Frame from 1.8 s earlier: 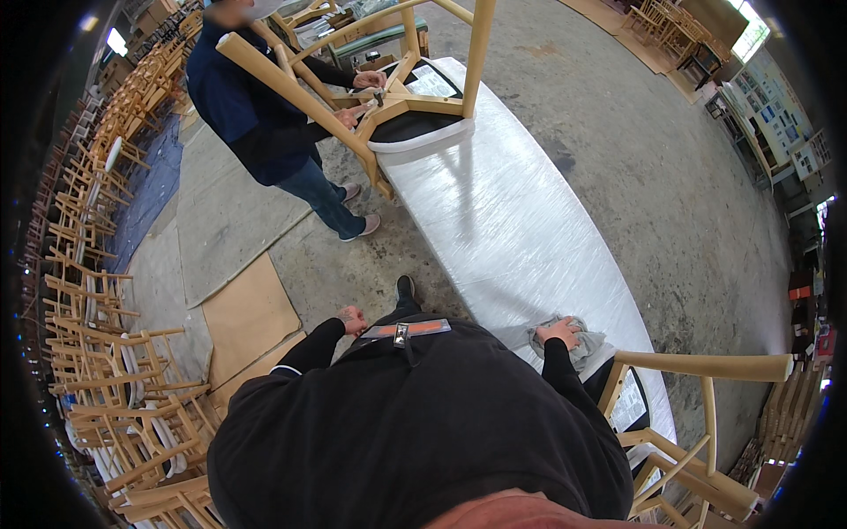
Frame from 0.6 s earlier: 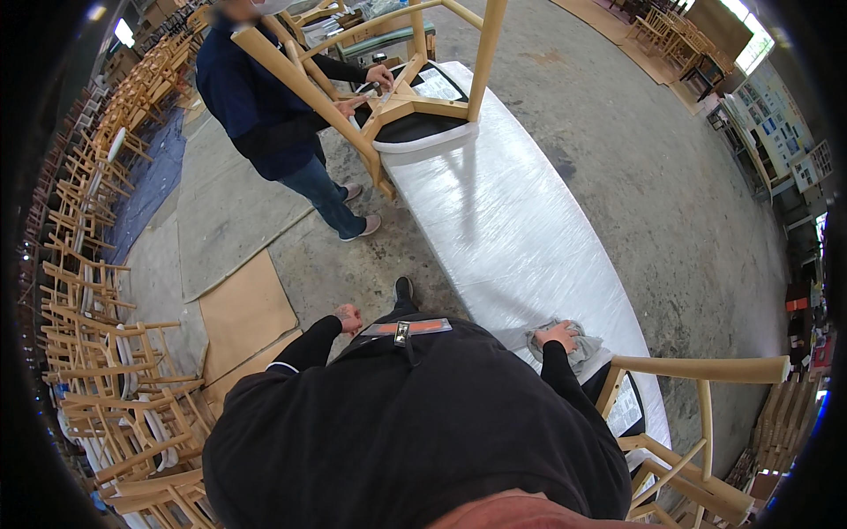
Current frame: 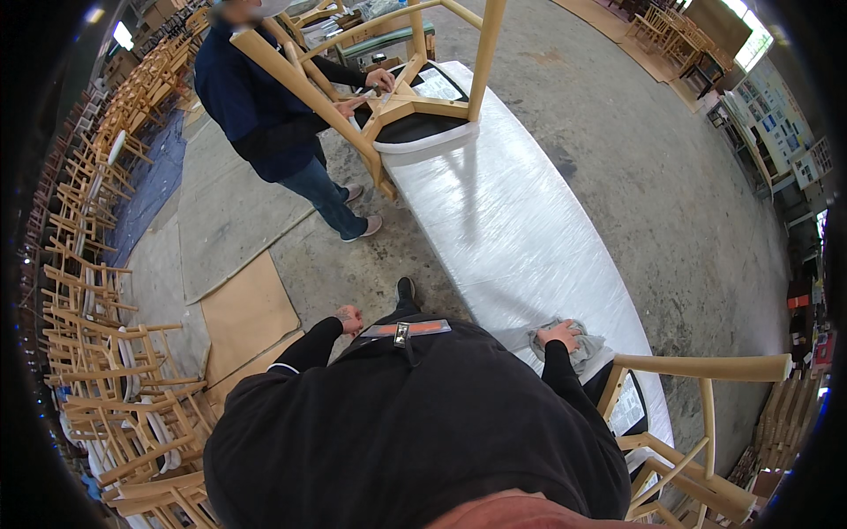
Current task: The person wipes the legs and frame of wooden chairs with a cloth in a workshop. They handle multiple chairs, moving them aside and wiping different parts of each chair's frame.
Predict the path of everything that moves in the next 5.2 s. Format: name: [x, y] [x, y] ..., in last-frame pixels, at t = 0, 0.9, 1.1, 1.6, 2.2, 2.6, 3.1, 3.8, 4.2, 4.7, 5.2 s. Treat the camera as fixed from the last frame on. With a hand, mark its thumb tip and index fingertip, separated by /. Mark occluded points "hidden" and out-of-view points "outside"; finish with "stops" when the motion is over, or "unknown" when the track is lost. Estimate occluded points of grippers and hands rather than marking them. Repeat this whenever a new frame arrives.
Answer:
grey cloth: [569, 344] [569, 344] [569, 344] [557, 341] [495, 321] [426, 415] [431, 440] [495, 427] [209, 391] [314, 414] [392, 342]
wooden chair with black seat: [402, 101] [402, 101] [402, 101] [402, 101] [402, 101] [402, 101] [402, 101] [475, 245] [520, 223] [512, 222] [481, 236]
left hand: [364, 323]/[362, 324] [362, 324]/[361, 325] [362, 324]/[362, 325] [361, 326]/[359, 327] [362, 291]/[355, 295] [310, 295]/[298, 299] [334, 306]/[321, 312] [389, 394]/[389, 346] [417, 383]/[417, 334] [310, 450]/[336, 380] [291, 474]/[421, 395]

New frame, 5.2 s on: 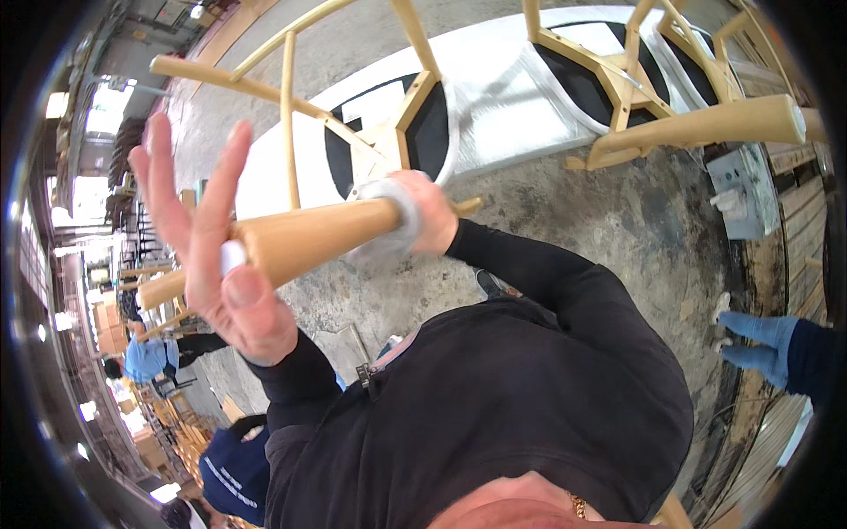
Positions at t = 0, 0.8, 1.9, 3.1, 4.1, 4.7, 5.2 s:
grey cloth: [386, 222] [358, 229] outside [431, 18] outside outside [473, 61]
wooden chair with black seat: [380, 148] [386, 152] [367, 122] [372, 67] [357, 51] [340, 55] [360, 55]
left hand: [256, 271]/[250, 129] [218, 323]/[137, 203] [375, 251]/[325, 235] [399, 248]/[338, 213] [430, 232]/[365, 204] [445, 242]/[376, 207] [429, 213]/[370, 184]
right hand: [373, 242]/[375, 196] [356, 252]/[356, 207] outside [411, 19]/[418, 6] [381, 9]/outside [393, 6]/outside [486, 19]/[473, 26]

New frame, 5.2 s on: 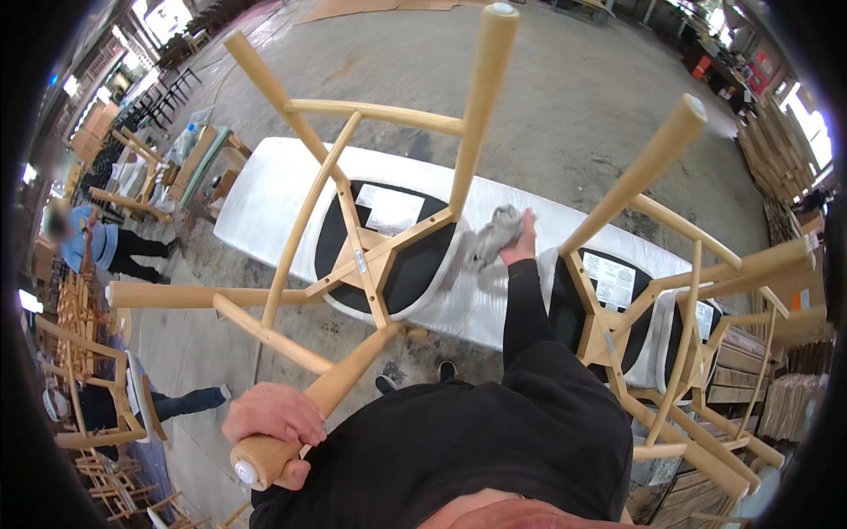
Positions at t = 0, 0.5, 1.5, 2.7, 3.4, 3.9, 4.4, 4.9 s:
grey cloth: [495, 238] [498, 29] [464, 99] [168, 331] [142, 295] [212, 286] [286, 300] [259, 310]
wooden chair with black seat: [365, 259] [367, 271] [371, 240] [216, 365] [257, 305] [282, 276] [316, 258] [334, 258]
left hand: [314, 464]/[289, 435] [313, 458]/[286, 427] [325, 488]/[300, 454] [155, 346]/[189, 289] [141, 298]/[115, 270] [213, 284]/[191, 259] [289, 286]/[292, 261] [275, 297]/[285, 267]
right hand: [538, 208]/[522, 206] [482, 22]/outside [481, 95]/[505, 80] [161, 350]/[181, 291] [316, 493]/[275, 390] [314, 468]/[323, 411] [348, 486]/[361, 413] [367, 498]/[384, 430]

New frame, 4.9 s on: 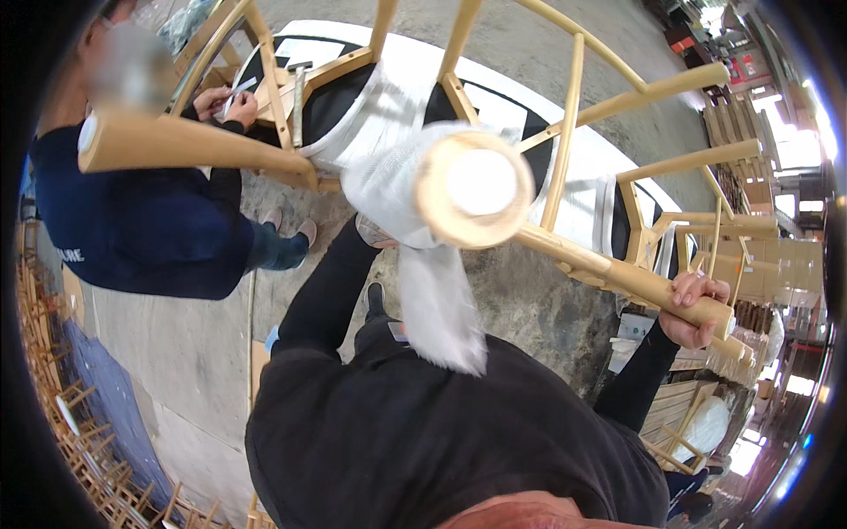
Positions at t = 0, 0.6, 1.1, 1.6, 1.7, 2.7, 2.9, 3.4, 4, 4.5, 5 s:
grey cloth: [408, 225] [424, 229] [436, 155] [359, 225] [361, 231] outside outside [518, 29] outside outside outside
wooden chair with black seat: [496, 159] [529, 185] [526, 186] [542, 195] [538, 190] [500, 148] [496, 144] stops
left hand: [451, 204]/[460, 164] [450, 216]/[430, 181] [413, 177]/[393, 168] [294, 193]/[321, 160] [282, 187]/[314, 149] outside unknown
right hand: [712, 330]/[713, 282] [709, 322]/[711, 276] [713, 323]/[712, 277] [702, 315]/[703, 275] [702, 313]/[703, 273] [705, 332]/[705, 289] stops

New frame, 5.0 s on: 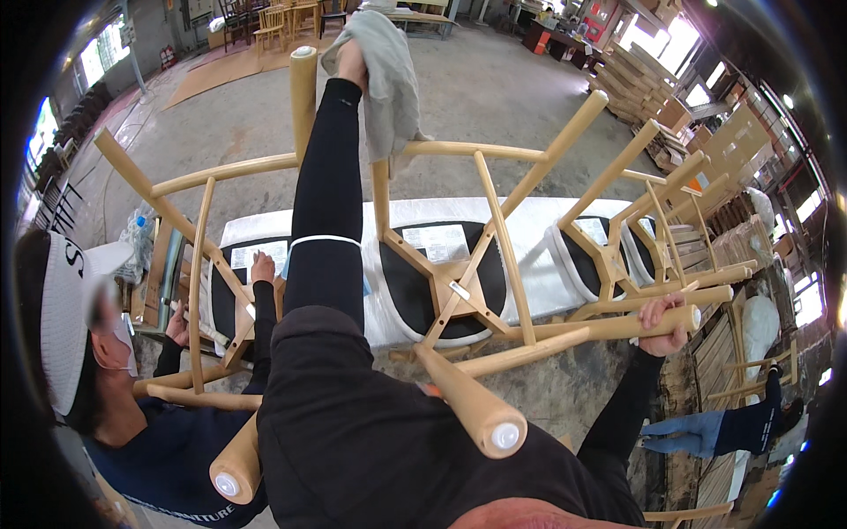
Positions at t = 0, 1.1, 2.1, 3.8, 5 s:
grey cloth: [384, 79] [376, 220] [379, 219] [482, 180] [531, 270]
wooden chair with black seat: [457, 288] [448, 278] [459, 282] [506, 293] [540, 343]
left hand: [364, 29]/[372, 35] [396, 193]/[385, 182] [420, 209]/[409, 192] [500, 189]/[496, 187] [545, 317]/[551, 306]
right hand: [685, 329]/[670, 298] [692, 328]/[675, 299] [692, 334]/[676, 305] [683, 325]/[670, 301] [671, 312]/[665, 296]

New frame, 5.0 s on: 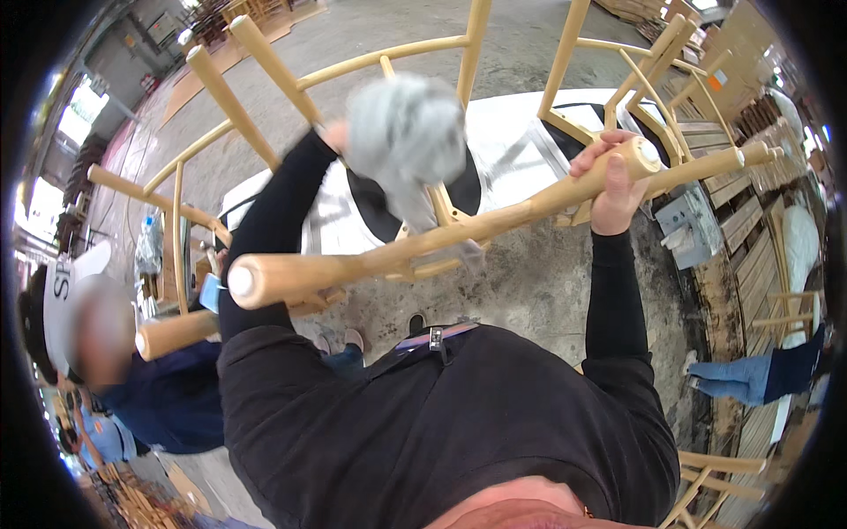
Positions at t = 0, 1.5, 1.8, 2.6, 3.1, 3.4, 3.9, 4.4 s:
grey cloth: [406, 136] [407, 213] [517, 182] [393, 201] [431, 158] [447, 128] [457, 126] [464, 126]
wooden chair with black seat: [430, 212] [412, 182] [398, 193] [417, 142] [412, 146] [429, 150] [434, 152] [423, 141]
left hand: [437, 183]/[452, 172] [288, 211]/[243, 197] [309, 216]/[259, 199] [287, 269]/[248, 227] [279, 290]/[235, 245] [298, 295]/[242, 249] [275, 306]/[221, 265] [277, 286]/[234, 235]
right hand: [613, 152]/[606, 136] [360, 245]/[351, 230] [473, 214]/[473, 201] [409, 193]/[419, 178] [414, 187]/[435, 175] [457, 115]/[475, 122] [446, 121]/[461, 127] [438, 124]/[443, 120]

